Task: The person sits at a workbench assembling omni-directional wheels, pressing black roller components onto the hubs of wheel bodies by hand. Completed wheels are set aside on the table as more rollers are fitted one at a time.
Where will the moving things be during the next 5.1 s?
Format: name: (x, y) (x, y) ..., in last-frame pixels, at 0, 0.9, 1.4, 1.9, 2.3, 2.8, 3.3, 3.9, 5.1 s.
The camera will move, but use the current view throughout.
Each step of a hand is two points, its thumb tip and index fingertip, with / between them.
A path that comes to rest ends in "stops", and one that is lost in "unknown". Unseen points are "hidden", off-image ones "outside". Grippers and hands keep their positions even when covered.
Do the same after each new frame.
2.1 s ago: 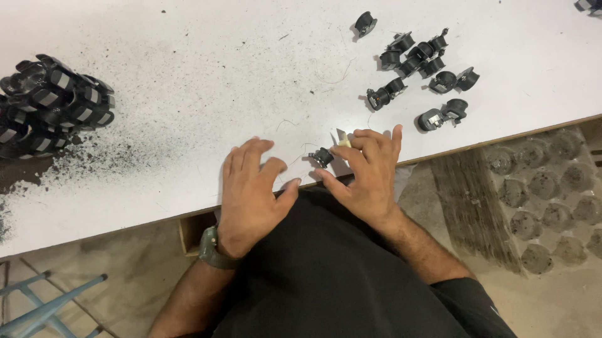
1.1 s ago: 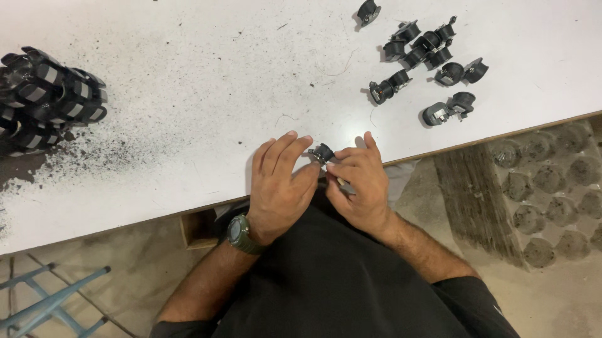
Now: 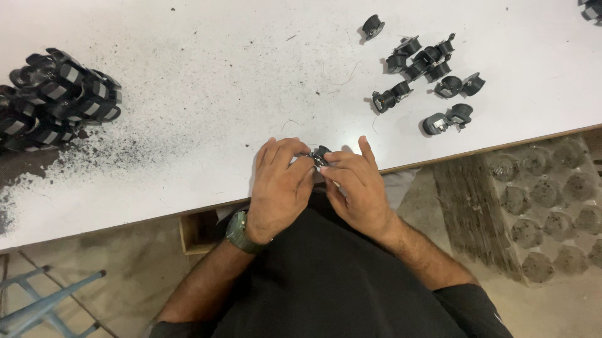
small blade with taped handle: (335, 177) (330, 147) (332, 148) (342, 147) (343, 190) (447, 130) (436, 80) outside (318, 150)
small black coil bobbin: (320, 156) (316, 166) (320, 165) (322, 163) (328, 165) (371, 129) hidden hidden hidden
left hand: (310, 170)/(312, 162) (305, 163)/(304, 156) (312, 173)/(312, 164) (309, 169)/(304, 164) (315, 172)/(311, 171) (353, 167)/(352, 89) (399, 138)/(427, 55) (423, 91)/(431, 44) (124, 74)/(51, 37)
right hand: (327, 177)/(324, 171) (317, 179)/(324, 159) (317, 179)/(326, 159) (328, 178)/(333, 160) (330, 184)/(333, 176) (438, 132)/(444, 129) (433, 90)/(432, 90) outside (318, 155)/(315, 160)

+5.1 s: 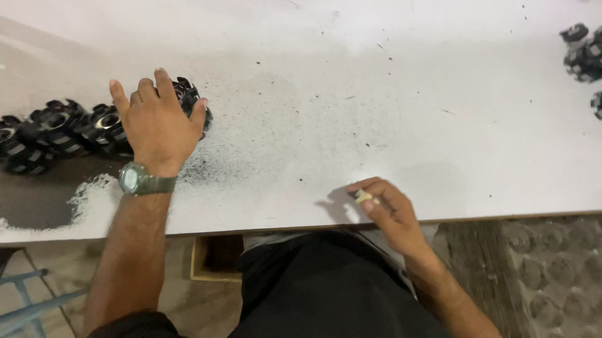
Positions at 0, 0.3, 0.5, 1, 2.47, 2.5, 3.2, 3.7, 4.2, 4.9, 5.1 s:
small blade with taped handle: (363, 196) (381, 186) (378, 189) (400, 195) (365, 221) (366, 222) (364, 221) (365, 220) (374, 213) stops
black spoked wheel with metal hub: (181, 99) (239, 156) (248, 174) (336, 200) (341, 208) stops
black spoked wheel with metal hub: (190, 113) (240, 171) (242, 171) (249, 171) stops
black spoked wheel with metal hub: (199, 125) (241, 180) hidden hidden hidden hidden hidden hidden hidden hidden hidden
left hand: (203, 108)/(157, 72) (245, 193)/(209, 114) (278, 192)/(246, 130) (364, 221)/(346, 167) (344, 212)/(341, 202) (344, 210)/(342, 202) (347, 207)/(343, 201) (341, 208)/(337, 208) (338, 205)/(338, 186) (336, 198)/(337, 190) (341, 208)/(346, 198)
right hand: (363, 201)/(359, 206) (384, 193)/(381, 195) (381, 197)/(378, 197) (398, 202)/(411, 197) (358, 221)/(366, 210) (358, 221)/(365, 211) (356, 219)/(360, 210) (357, 218)/(360, 210) (363, 211)/(371, 202) (361, 207)/(367, 199) (360, 207)/(366, 198)

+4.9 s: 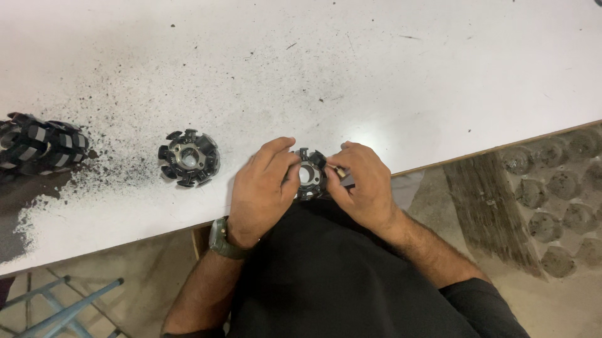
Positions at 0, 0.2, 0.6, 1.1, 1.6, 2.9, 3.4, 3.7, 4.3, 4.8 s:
small blade with taped handle: (340, 173) (343, 175) (337, 184) (337, 185) (337, 188) (336, 172) (339, 173) (336, 179) stops
black spoked wheel with metal hub: (307, 174) (308, 175) (311, 176) (312, 176) (314, 175) (393, 105) stops
black spoked wheel with metal hub: (188, 159) (188, 159) (188, 159) (188, 159) (188, 159) (308, 168) stops
left hand: (297, 165)/(296, 156) (304, 175)/(306, 164) (302, 168)/(299, 160) (302, 169)/(299, 162) (304, 177)/(301, 169) (311, 160)/(300, 162) (309, 174)/(304, 158) (306, 171)/(300, 162) (309, 180)/(305, 170) (304, 170)/(299, 168)
right hand: (328, 168)/(331, 159) (328, 168)/(330, 159) (324, 181)/(323, 172) (324, 180)/(326, 173) (322, 179)/(321, 171) (326, 171)/(328, 160) (330, 172)/(333, 160) (327, 178)/(327, 169) stops

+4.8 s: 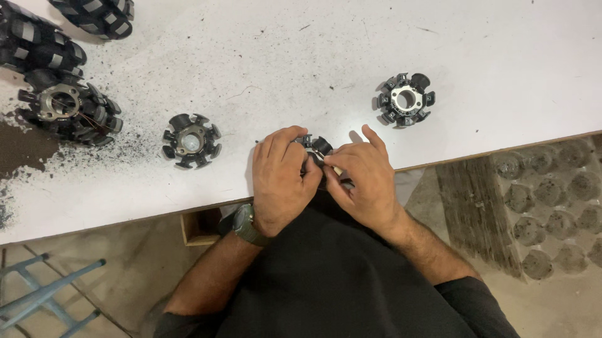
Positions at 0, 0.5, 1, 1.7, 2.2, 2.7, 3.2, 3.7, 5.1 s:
small blade with taped handle: (338, 172) (352, 162) (347, 158) (344, 167) (341, 172) (338, 173) (335, 169) (402, 114) (333, 172)
black spoked wheel with metal hub: (310, 161) (313, 161) (315, 160) (316, 162) (318, 162) (319, 162) (319, 160) (384, 112) (388, 114)
black spoked wheel with metal hub: (192, 141) (192, 141) (192, 141) (192, 141) (192, 141) (192, 141) (192, 141) (250, 143) (303, 160)
left hand: (308, 160)/(303, 157) (301, 160)/(290, 150) (307, 157)/(304, 136) (307, 148)/(306, 138) (305, 156)/(302, 147) (305, 159)/(304, 148) (309, 154)/(306, 147) (279, 162)/(238, 101) (303, 165)/(301, 157)
right hand: (328, 168)/(330, 159) (341, 158)/(345, 150) (335, 153)/(339, 146) (331, 164)/(335, 154) (328, 169)/(331, 159) (323, 166)/(327, 158) (327, 163)/(326, 154) (392, 111)/(397, 103) (323, 170)/(322, 159)

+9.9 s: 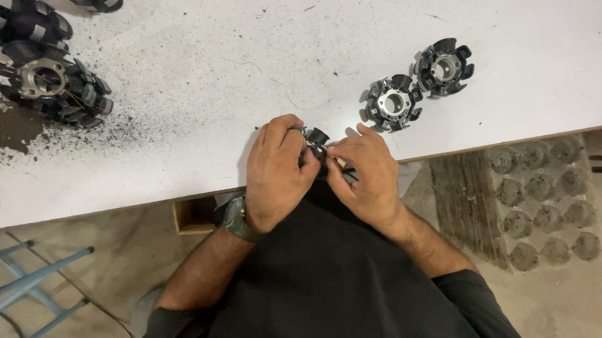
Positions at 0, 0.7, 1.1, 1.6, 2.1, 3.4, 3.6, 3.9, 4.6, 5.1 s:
small blade with taped handle: (341, 163) (337, 164) (345, 155) (345, 153) (345, 151) (340, 169) (340, 167) (349, 150) (409, 103) (395, 110)
black spoked wheel with metal hub: (310, 153) (311, 153) (310, 153) (311, 153) (312, 154) (320, 155) (321, 155) (330, 145) (417, 70) (417, 70)
black spoked wheel with metal hub: (43, 79) (43, 79) (43, 79) (43, 79) (43, 79) (43, 79) (43, 79) (43, 79) (40, 77) (252, 134)
short stack of black spoked wheels: (85, 98) (85, 98) (85, 98) (85, 98) (85, 98) (85, 98) (85, 98) (85, 98) (76, 93) (182, 114)
left hand: (306, 151)/(301, 146) (299, 145)/(292, 137) (309, 153)/(299, 136) (306, 149)/(304, 130) (307, 153)/(308, 140) (305, 159)/(304, 147) (308, 157)/(307, 145) (308, 155)/(307, 145) (111, 94)/(18, 60) (293, 162)/(242, 94)
right hand: (330, 160)/(333, 151) (328, 160)/(330, 151) (334, 150)/(338, 143) (332, 149)/(336, 140) (331, 148)/(335, 137) (326, 162)/(330, 156) (325, 158)/(328, 152) (343, 144)/(343, 137) (402, 105)/(412, 99) (390, 111)/(399, 104)

